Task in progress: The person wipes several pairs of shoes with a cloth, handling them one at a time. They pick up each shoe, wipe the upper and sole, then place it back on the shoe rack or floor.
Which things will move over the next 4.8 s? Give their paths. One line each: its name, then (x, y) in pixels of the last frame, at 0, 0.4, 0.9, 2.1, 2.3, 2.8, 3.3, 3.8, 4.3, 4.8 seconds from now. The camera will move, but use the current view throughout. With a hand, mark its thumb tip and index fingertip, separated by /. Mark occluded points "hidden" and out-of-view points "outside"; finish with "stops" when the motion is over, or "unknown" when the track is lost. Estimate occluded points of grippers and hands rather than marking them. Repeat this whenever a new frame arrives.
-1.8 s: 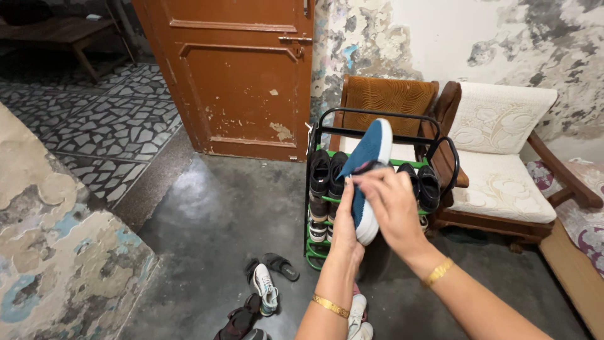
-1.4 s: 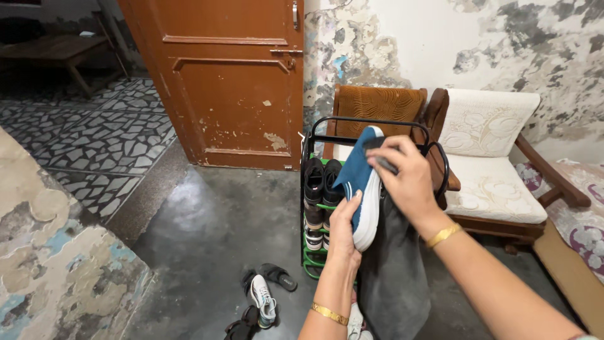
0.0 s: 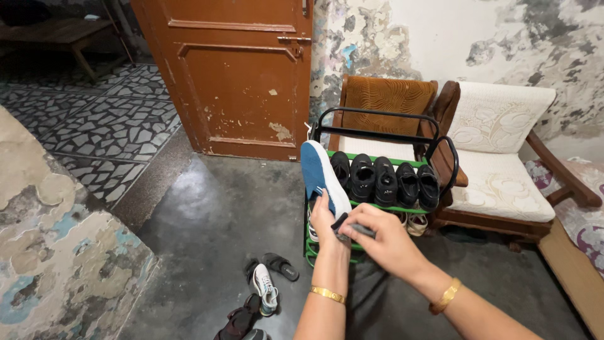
blue slip-on shoe with white sole: (323, 179) (325, 157) (332, 159) (320, 159) (310, 159) (303, 164) (293, 187) (318, 161) (327, 159) (335, 174)
grey and pink cloth: (363, 260) (351, 214) (380, 217) (361, 239) (349, 238) (362, 226) (355, 244) (375, 241) (332, 213) (375, 235)
left hand: (324, 190)/(332, 186) (339, 187)/(348, 176) (343, 183)/(342, 176) (324, 179)/(328, 173) (316, 181)/(319, 174) (299, 167)/(326, 155) (293, 185)/(318, 171) (295, 172)/(323, 161) (305, 172)/(330, 178) (321, 173)/(339, 172)
right hand: (350, 226)/(346, 224) (341, 193)/(332, 162) (334, 151)/(334, 124) (334, 177)/(326, 150) (338, 203)/(326, 176) (362, 174)/(353, 167) (349, 175)/(349, 173) (385, 157)/(373, 165) (336, 222)/(319, 198) (340, 164)/(327, 150)

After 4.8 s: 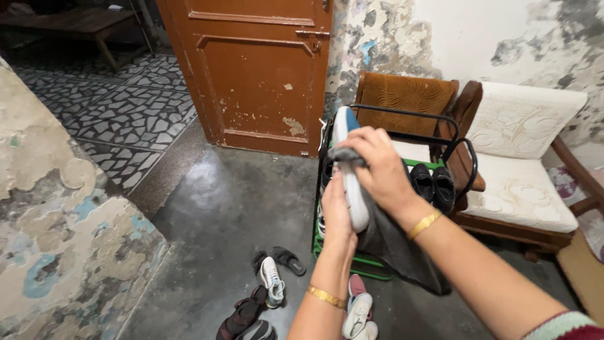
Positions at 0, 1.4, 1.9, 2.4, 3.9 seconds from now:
blue slip-on shoe with white sole: (349, 172) (324, 153) (351, 148) (360, 141) (321, 194)
grey and pink cloth: (389, 236) (375, 257) (380, 279) (372, 275) (350, 281)
left hand: (336, 170)/(353, 170) (353, 196)/(348, 170) (361, 195)/(347, 166) (360, 191)/(342, 157) (286, 170)/(312, 167)
right hand: (356, 162)/(344, 148) (343, 197)/(322, 184) (338, 196)/(328, 181) (352, 186)/(333, 173) (360, 218)/(346, 209)

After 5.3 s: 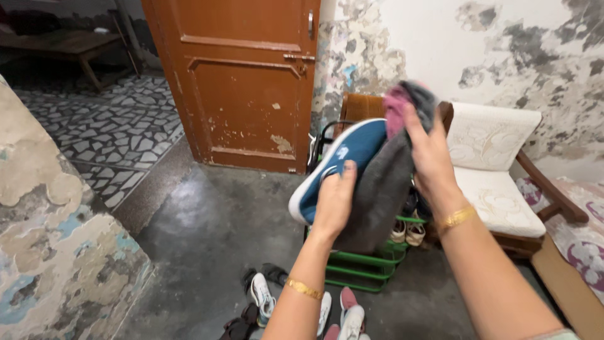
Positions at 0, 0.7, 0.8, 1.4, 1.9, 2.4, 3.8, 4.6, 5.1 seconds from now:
blue slip-on shoe with white sole: (335, 165) (343, 175) (334, 179) (327, 190) (333, 189) (334, 189) (320, 186) (334, 186) (333, 174)
grey and pink cloth: (385, 175) (375, 192) (357, 169) (356, 186) (368, 213) (365, 213) (369, 221) (389, 232) (354, 225)
left hand: (348, 163)/(353, 187) (306, 170)/(348, 154) (300, 170)/(342, 151) (304, 172)/(351, 156) (311, 173)/(357, 157) (312, 175)/(356, 161) (305, 172)/(344, 156) (313, 174)/(356, 159) (302, 175)/(334, 156)
right hand: (406, 109)/(401, 98) (363, 127)/(362, 118) (344, 156)/(340, 142) (342, 165)/(331, 155) (338, 141)/(342, 136) (337, 139)/(340, 136) (337, 125)/(337, 112) (350, 122)/(350, 111) (364, 173)/(372, 152)

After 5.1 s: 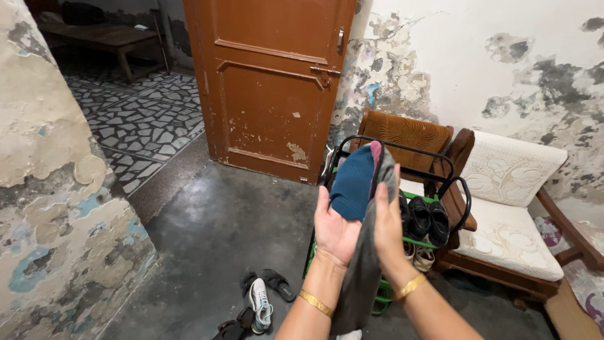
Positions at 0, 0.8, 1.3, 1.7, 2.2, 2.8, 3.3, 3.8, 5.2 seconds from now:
blue slip-on shoe with white sole: (353, 187) (338, 221) (338, 176) (344, 209) (358, 197) (341, 204) (338, 218) (336, 215) (364, 272)
grey and pink cloth: (368, 241) (396, 143) (329, 225) (359, 163) (381, 154) (398, 150) (372, 170) (372, 158) (394, 321)
left hand: (322, 185)/(355, 170) (321, 203)/(336, 193) (312, 189)/(341, 174) (332, 187)/(373, 177) (329, 187)/(376, 180) (380, 230)/(378, 208) (372, 241)/(370, 205) (372, 244)/(370, 213) (363, 266)/(360, 266)
right hand: (384, 190)/(393, 170) (476, 93)/(443, 90) (340, 226)/(341, 207) (352, 179)/(369, 154) (387, 166)/(390, 149) (405, 170)/(399, 147) (380, 184)/(373, 175) (382, 172)/(377, 161) (394, 314)/(393, 309)

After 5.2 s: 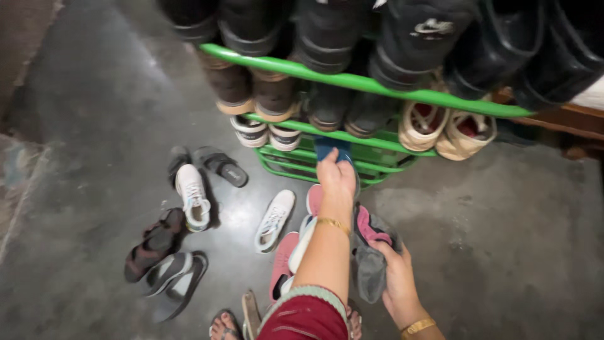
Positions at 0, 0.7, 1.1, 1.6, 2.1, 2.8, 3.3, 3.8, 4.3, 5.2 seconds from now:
blue slip-on shoe with white sole: (334, 153) (336, 158) (321, 144) (328, 146) stops
grey and pink cloth: (372, 255) (350, 217) (334, 192) (308, 207) (279, 289) (316, 274) (354, 258) (310, 257) (293, 250) (264, 280)
blue slip-on shoe with white sole: hidden hidden hidden hidden (300, 229) (300, 229) (300, 229) (300, 229) (302, 218) (267, 221)
pale green flip-flop: hidden (320, 267) (320, 267) (320, 267) (320, 267) (245, 214) (278, 178) (284, 176) (287, 178) (244, 205)
cream canvas sneaker: (309, 241) (309, 241) (309, 241) (309, 241) (309, 241) (328, 235) (364, 218) (370, 233) stops
left hand: (333, 144)/(328, 142) (317, 163)/(308, 143) (321, 147)/(308, 144) (290, 180)/(295, 169) (260, 261)/(256, 256) (273, 227)/(259, 214) (273, 228)/(268, 216) (268, 195)/(260, 180) (268, 195)/(260, 180) (267, 245)/(280, 241)
right hand: (374, 244)/(375, 231) (364, 206)/(353, 203) (349, 180)/(340, 175) (324, 194)/(316, 192) (291, 274)/(285, 274) (321, 261)/(322, 261) (365, 248)/(361, 246) (319, 242)/(314, 244) (297, 244)/(302, 238) (270, 265)/(267, 258)

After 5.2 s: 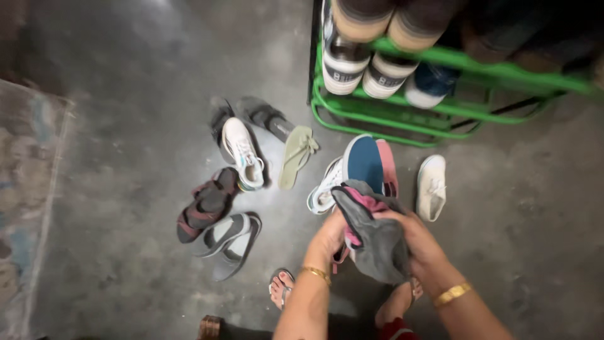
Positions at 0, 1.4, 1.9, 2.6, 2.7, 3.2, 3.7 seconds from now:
blue slip-on shoe with white sole: (362, 172) outside hidden hidden hidden hidden hidden
left hand: (358, 198)/(364, 194) outside unknown

